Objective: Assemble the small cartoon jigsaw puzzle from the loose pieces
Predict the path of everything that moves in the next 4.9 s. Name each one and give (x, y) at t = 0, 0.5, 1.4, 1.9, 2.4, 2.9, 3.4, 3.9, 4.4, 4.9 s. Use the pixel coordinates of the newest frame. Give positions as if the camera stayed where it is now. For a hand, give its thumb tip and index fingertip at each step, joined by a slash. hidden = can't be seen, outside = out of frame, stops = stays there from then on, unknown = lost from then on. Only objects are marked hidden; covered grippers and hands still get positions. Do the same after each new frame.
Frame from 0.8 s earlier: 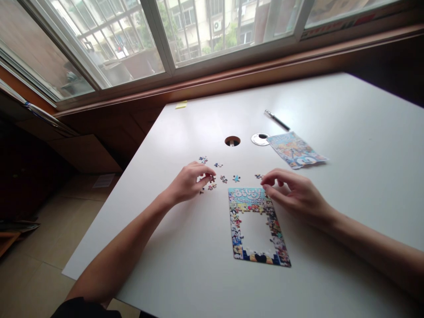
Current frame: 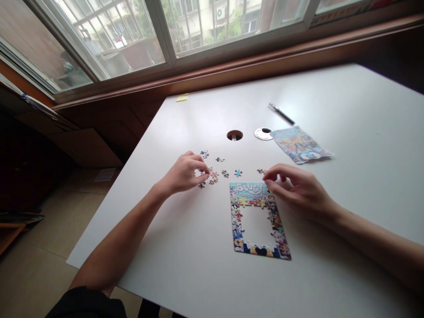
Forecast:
yellowish multicolored jigsaw piece: (213, 181) (217, 185) (246, 205) (242, 208) (242, 208) (243, 209) stops
left hand: (209, 174)/(210, 176) (213, 184)/(215, 185) (240, 206)/(240, 202) (235, 210)/(234, 213) (233, 212)/(235, 215) (234, 217)/(242, 217) (236, 217)/(242, 217) (236, 217)/(244, 215) stops
right hand: (267, 182)/(266, 183) (267, 182)/(266, 183) (255, 206)/(255, 208) (254, 209)/(254, 210) (253, 209)/(253, 211) (253, 209)/(253, 211) (258, 209)/(251, 213) (260, 209)/(251, 213) (262, 208)/(250, 212) (262, 208)/(254, 214)

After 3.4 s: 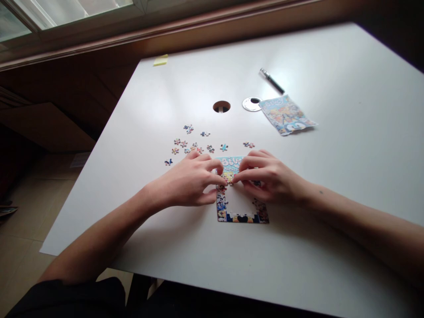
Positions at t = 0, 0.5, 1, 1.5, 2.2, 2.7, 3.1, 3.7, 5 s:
left hand: (220, 191)/(226, 190) (220, 191)/(229, 188) (221, 191)/(229, 187) (222, 190)/(229, 187) (204, 162)/(208, 161) (165, 139)/(165, 139) (163, 142)/(162, 142) (162, 144)/(162, 145) (175, 148)/(172, 148)
right hand: (242, 182)/(235, 185) (244, 182)/(235, 185) (245, 180)/(235, 185) (246, 180)/(238, 186) (251, 166)/(244, 168) (249, 165)/(253, 164) (254, 156)/(262, 156) stops

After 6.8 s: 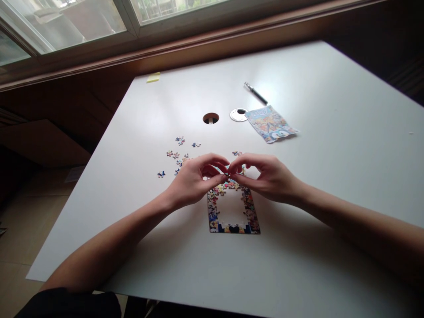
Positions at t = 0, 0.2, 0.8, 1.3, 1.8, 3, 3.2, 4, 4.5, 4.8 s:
red and tan jigsaw piece: (228, 175) (227, 181) (229, 180) (227, 180) (230, 192) (228, 178) (227, 175) (230, 191) stops
left hand: (230, 177)/(232, 167) (227, 184)/(233, 167) (230, 186)/(228, 176) (228, 179)/(229, 176) (218, 180)/(225, 181) (229, 184)/(227, 181) (230, 182)/(227, 175) (217, 181)/(225, 180) (220, 188)/(225, 188) (225, 186)/(225, 188)
right hand: (233, 177)/(229, 174) (232, 181)/(228, 179) (232, 180)/(229, 182) (234, 183)/(231, 185) (238, 191)/(239, 194) (236, 176)/(236, 177) (235, 177)/(234, 177) (237, 188)/(234, 191) stops

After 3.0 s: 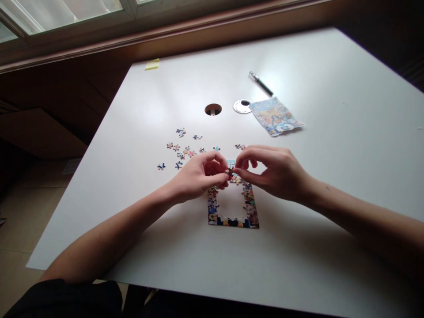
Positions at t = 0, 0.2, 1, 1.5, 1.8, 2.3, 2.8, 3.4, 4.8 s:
red and tan jigsaw piece: (231, 171) (230, 169) (232, 184) (228, 184) (229, 184) stops
left hand: (232, 177)/(229, 174) (233, 175)/(230, 168) (219, 174)/(227, 173) (222, 181)/(227, 182) (227, 179)/(226, 182) (228, 181)/(228, 183) (224, 189)/(231, 189) (217, 202)/(225, 195) (170, 174)/(170, 176)
right hand: (239, 169)/(239, 170) (238, 170)/(237, 171) (239, 182)/(236, 185) (236, 184)/(235, 186) (236, 183)/(235, 186) (239, 184)/(231, 188) (248, 186)/(232, 192) (245, 183)/(232, 189) (261, 155)/(267, 151)

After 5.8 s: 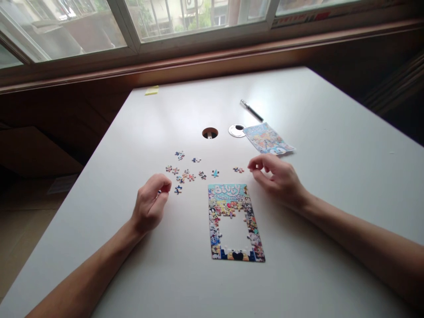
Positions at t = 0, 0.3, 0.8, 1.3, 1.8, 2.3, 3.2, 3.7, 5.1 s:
dark and pink jigsaw piece: (238, 170) (238, 170) (238, 175) (238, 213) (239, 210) (240, 211) (245, 203) (248, 211) (194, 168)
left hand: (165, 191)/(167, 195) (170, 188)/(174, 191) (196, 190)/(203, 189) (224, 222)/(236, 217) (224, 224)/(238, 215) (224, 224)/(238, 215) (246, 213)/(248, 212) (245, 211)/(247, 212) (192, 171)/(195, 173)
right hand: (255, 171)/(251, 170) (243, 173)/(242, 171) (244, 175)/(242, 175) (250, 213)/(248, 216) (244, 209)/(250, 206) (247, 210)/(254, 206) (247, 202)/(245, 200) stops

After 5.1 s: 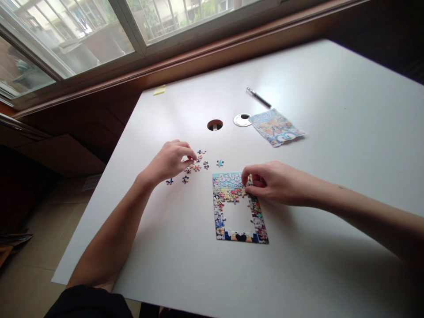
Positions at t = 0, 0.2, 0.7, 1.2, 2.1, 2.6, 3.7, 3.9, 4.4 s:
pink and orange jigsaw piece: (197, 168) (197, 168) (198, 169) (199, 169) (243, 193) (244, 189) (241, 197) (241, 198) (234, 191)
left hand: (196, 162)/(199, 163) (197, 168)/(197, 169) (198, 170)/(201, 171) (199, 171)/(200, 171) (244, 200)/(248, 199) (239, 190)/(249, 189) (239, 198)/(239, 203) (240, 198)/(238, 203) (229, 186)/(227, 190)
right hand: (249, 189)/(248, 188) (249, 189)/(247, 188) (249, 189)/(247, 188) (248, 188)/(247, 188) (253, 188)/(249, 190) (249, 193)/(255, 197) (250, 191)/(248, 192) stops

